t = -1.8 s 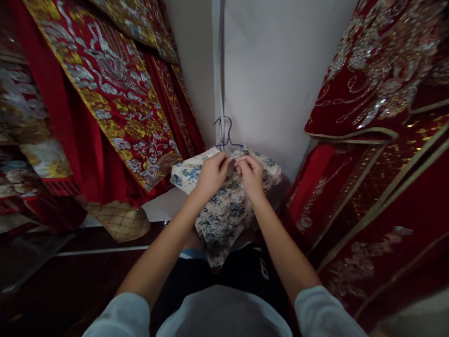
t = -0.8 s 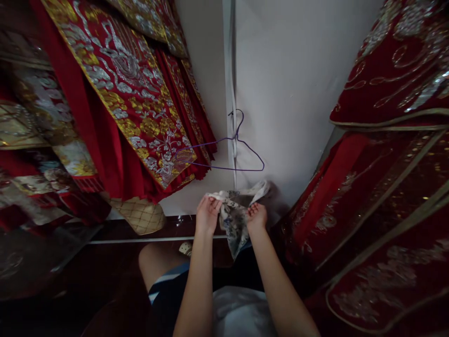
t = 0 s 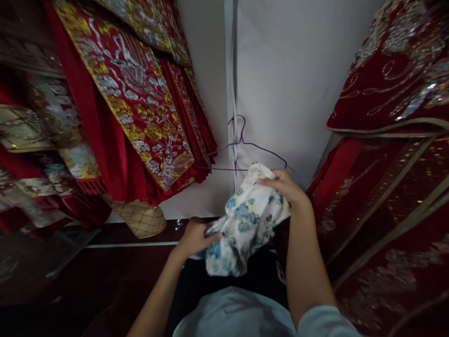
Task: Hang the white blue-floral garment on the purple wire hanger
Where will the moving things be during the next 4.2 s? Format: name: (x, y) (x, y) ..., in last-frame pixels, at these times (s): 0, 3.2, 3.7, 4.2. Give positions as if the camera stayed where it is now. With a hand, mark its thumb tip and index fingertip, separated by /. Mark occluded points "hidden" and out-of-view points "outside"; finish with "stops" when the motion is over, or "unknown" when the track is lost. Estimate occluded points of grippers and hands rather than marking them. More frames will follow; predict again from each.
white blue-floral garment: (246, 221) (246, 223) (233, 210) (224, 202)
purple wire hanger: (240, 154) (212, 139) (223, 143) (239, 148)
left hand: (221, 239)/(211, 242) (229, 161)/(218, 148) unknown
right hand: (256, 183)/(259, 184) (290, 229)/(270, 211) (306, 226)/(254, 234) (251, 213)/(250, 216)

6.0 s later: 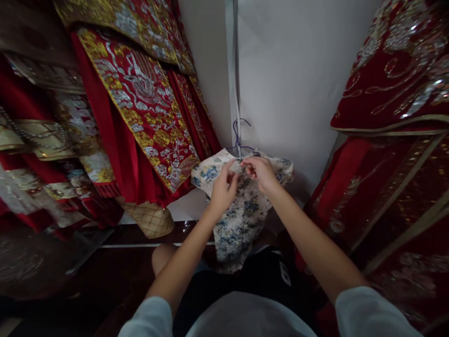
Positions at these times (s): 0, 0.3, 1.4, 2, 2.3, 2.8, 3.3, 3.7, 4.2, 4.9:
white blue-floral garment: (239, 204) (238, 202) (246, 229) (263, 230) (268, 213) (251, 199) (252, 193) (254, 194) (249, 190) (204, 257)
purple wire hanger: (239, 148) (239, 148) (239, 148) (239, 148) (239, 148) (239, 148) (239, 148) (239, 151) (232, 140) (177, 188)
left hand: (238, 178)/(239, 168) (231, 150)/(233, 153) (244, 203)/(248, 204) (236, 252)/(233, 250) (255, 222)/(258, 222) (228, 198)/(223, 200) (206, 184)/(205, 181) (210, 164)/(211, 157) (211, 153)/(209, 159) (196, 154)/(210, 171)
right hand: (245, 160)/(243, 165) (243, 171)/(241, 177) (253, 201)/(239, 211) (274, 196)/(277, 195) unknown

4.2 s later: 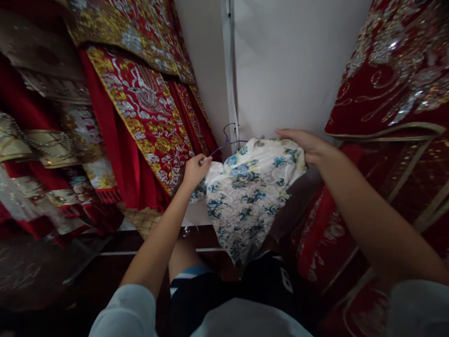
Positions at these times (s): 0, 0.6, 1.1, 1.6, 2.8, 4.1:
white blue-floral garment: (249, 195) (205, 263) (222, 239) (243, 207) (239, 209) (250, 201)
purple wire hanger: (230, 147) (177, 194) (227, 204) (246, 162) stops
left hand: (211, 159)/(209, 164) (196, 160)/(210, 176) (226, 181)/(238, 191) (218, 211)/(218, 206) (230, 237)/(226, 229) (247, 158)/(247, 162)
right hand: (275, 132)/(274, 142) (269, 225)/(246, 205) (288, 187)/(286, 189) unknown

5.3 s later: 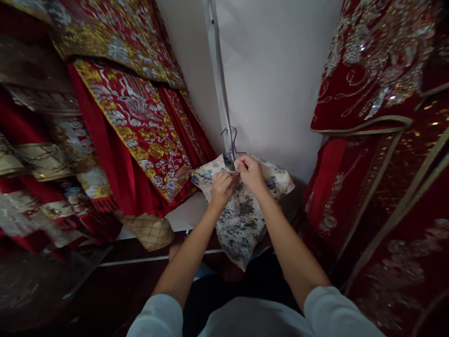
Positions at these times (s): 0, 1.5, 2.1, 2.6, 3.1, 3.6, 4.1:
white blue-floral garment: (240, 206) (241, 227) (246, 249) (248, 254) (243, 244) (253, 256) (257, 271)
left hand: (238, 180)/(239, 181) (212, 191)/(212, 192) (236, 229)/(236, 220) (239, 238)/(246, 241) (264, 262)/(263, 247) (250, 270)/(253, 250) (252, 251)/(252, 263)
right hand: (237, 161)/(236, 164) (273, 205)/(275, 211) (238, 221)/(239, 224) (238, 222)/(236, 226) (249, 230)/(240, 209) (258, 237)/(245, 212) (276, 242)/(264, 217)

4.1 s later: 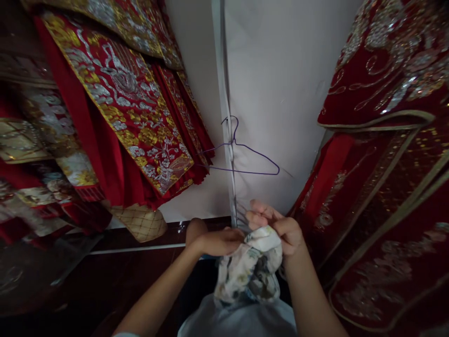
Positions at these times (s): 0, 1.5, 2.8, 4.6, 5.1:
white blue-floral garment: (251, 268) (247, 224) (250, 191) hidden (227, 208)
left hand: (247, 247)/(246, 258) (214, 219)/(221, 219) (201, 194)/(202, 197) unknown
right hand: (274, 240)/(263, 214) (286, 185)/(291, 178) (260, 150)/(254, 145) (236, 174)/(219, 175) (247, 198)/(244, 208)

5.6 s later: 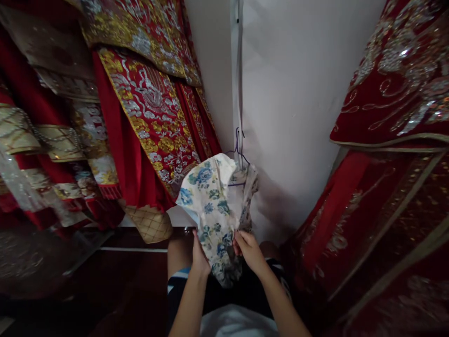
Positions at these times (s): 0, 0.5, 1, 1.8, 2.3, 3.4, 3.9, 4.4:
white blue-floral garment: (219, 213) (225, 205) (234, 210) (231, 204) (236, 205) (231, 204) (243, 224) (238, 248)
left hand: (215, 226)/(220, 221) (228, 240)/(227, 230) (216, 240)/(215, 237) (235, 245)/(236, 249) (230, 201)/(233, 191) (175, 179)/(186, 182) (214, 208)/(216, 211) (231, 213)/(233, 209)
right hand: (234, 231)/(234, 245) (238, 228)/(237, 237) (239, 233)/(241, 245) (240, 167)/(241, 174) (245, 168)/(242, 177) (237, 203)/(237, 210) (256, 212)/(257, 220) (230, 230)/(230, 236)

